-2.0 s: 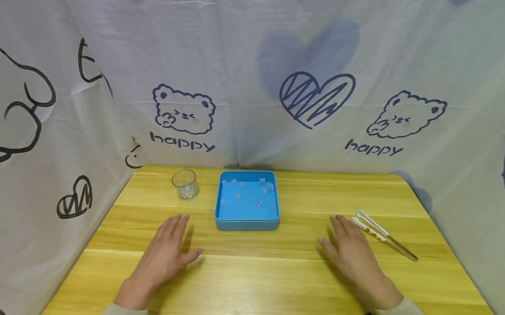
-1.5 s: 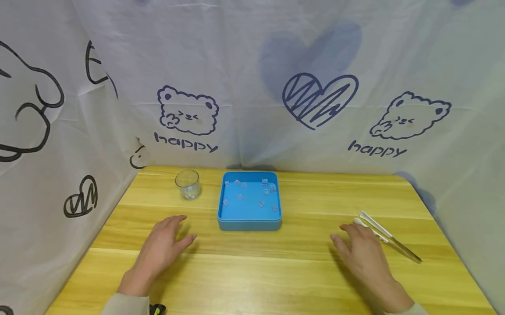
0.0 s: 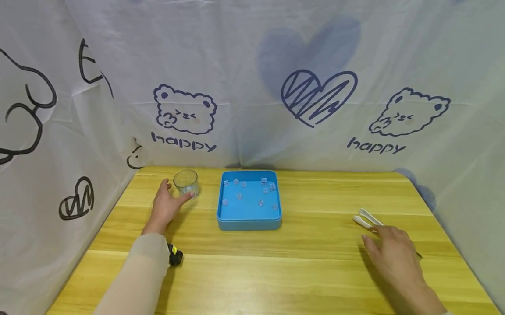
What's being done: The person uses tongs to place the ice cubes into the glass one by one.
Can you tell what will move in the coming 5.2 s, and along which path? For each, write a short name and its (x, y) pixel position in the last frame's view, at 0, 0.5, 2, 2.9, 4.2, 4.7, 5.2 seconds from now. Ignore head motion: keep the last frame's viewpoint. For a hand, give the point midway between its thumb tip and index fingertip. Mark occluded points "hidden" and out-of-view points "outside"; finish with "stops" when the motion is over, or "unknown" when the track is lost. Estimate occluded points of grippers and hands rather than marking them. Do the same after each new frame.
clear drinking glass: (186, 184) (186, 184) (188, 184) (187, 185) (185, 196) (187, 204) (189, 215)
white-tipped metal tongs: (377, 226) (377, 226) (386, 233) stops
left hand: (182, 183) (184, 181) (191, 179) (190, 179) (189, 189) (191, 198) (194, 208)
right hand: (361, 229) (379, 230) (384, 233) (387, 239) stops

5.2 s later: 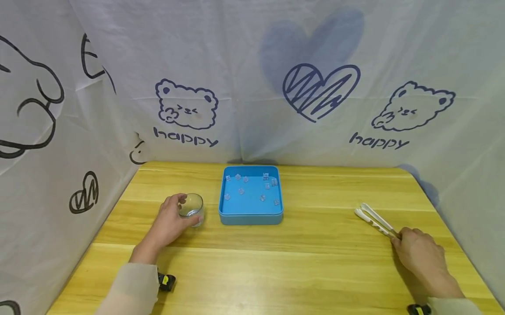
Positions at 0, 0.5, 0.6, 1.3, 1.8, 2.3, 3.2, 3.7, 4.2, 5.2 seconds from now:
clear drinking glass: (192, 210) (199, 224) (201, 226) (226, 236) (241, 240) (247, 242) stops
white-tipped metal tongs: (388, 229) (388, 228) (388, 228) (388, 228) (388, 228) (386, 227) (386, 227) (385, 226) (385, 225) (381, 220)
left hand: (196, 203) (202, 217) (205, 219) (228, 229) (242, 234) (247, 237) stops
right hand: (388, 236) (388, 236) (389, 236) (387, 236) (387, 237) (382, 233) (380, 231) (380, 230) (383, 227) (379, 221)

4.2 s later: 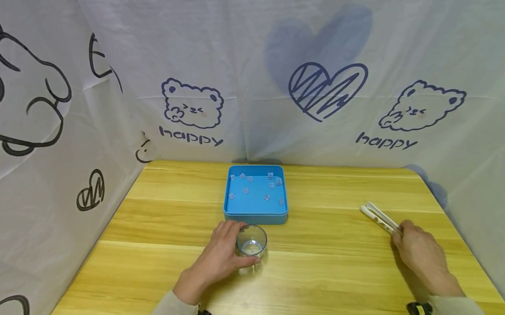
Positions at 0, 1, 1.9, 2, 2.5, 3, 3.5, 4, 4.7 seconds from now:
white-tipped metal tongs: (392, 227) (388, 222) (375, 213) (373, 212) (365, 211) (352, 212) (339, 212) (326, 207) (309, 199)
right hand: (389, 228) (386, 223) (373, 214) (371, 214) (362, 215) (349, 214) (336, 213) (325, 210) (309, 202)

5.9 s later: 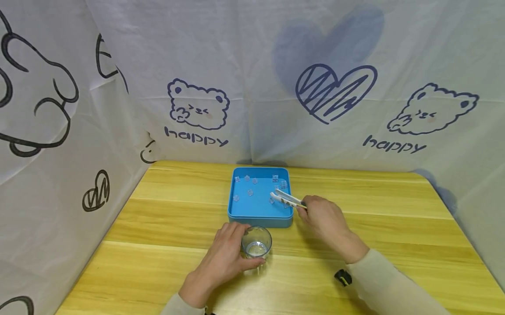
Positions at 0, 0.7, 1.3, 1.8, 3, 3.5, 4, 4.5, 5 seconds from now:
white-tipped metal tongs: (298, 204) (291, 206) (290, 206) (289, 207) (288, 208) (289, 209) (292, 209) (296, 210) (292, 218)
right hand: (299, 208) (292, 211) (291, 211) (291, 210) (290, 211) (292, 212) (294, 213) (298, 215) (294, 220)

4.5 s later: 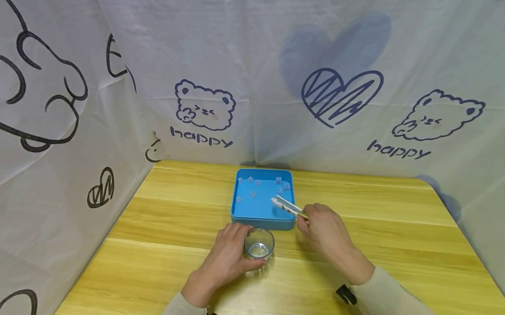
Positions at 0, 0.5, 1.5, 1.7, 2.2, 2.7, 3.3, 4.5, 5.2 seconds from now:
white-tipped metal tongs: (300, 213) (295, 220) (290, 251) (290, 251) (290, 251) (290, 251) (294, 243) (300, 202) (297, 194)
clear ice cube: (276, 199) (269, 205) (257, 237) (257, 237) (258, 251) stops
right hand: (301, 217) (297, 222) (292, 250) (291, 250) (292, 250) (292, 250) (296, 243) (301, 207) (297, 197)

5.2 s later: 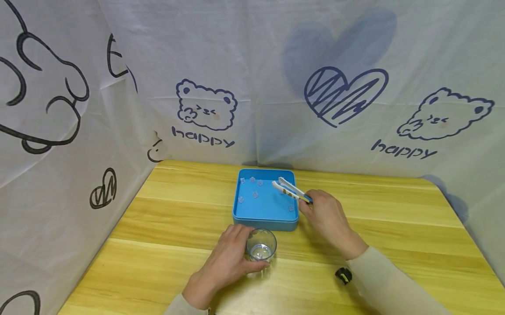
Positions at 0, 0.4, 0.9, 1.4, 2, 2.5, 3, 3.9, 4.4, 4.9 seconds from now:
white-tipped metal tongs: (299, 194) (296, 193) (288, 192) (276, 197) (272, 199) (273, 200) (278, 204) (281, 208) stops
clear ice cube: (256, 194) (256, 194) (256, 194) (256, 194) (256, 194) (255, 194) (259, 198) (262, 202) stops
right hand: (300, 198) (296, 197) (288, 197) (277, 200) (274, 202) (275, 203) (281, 208) (284, 211) stops

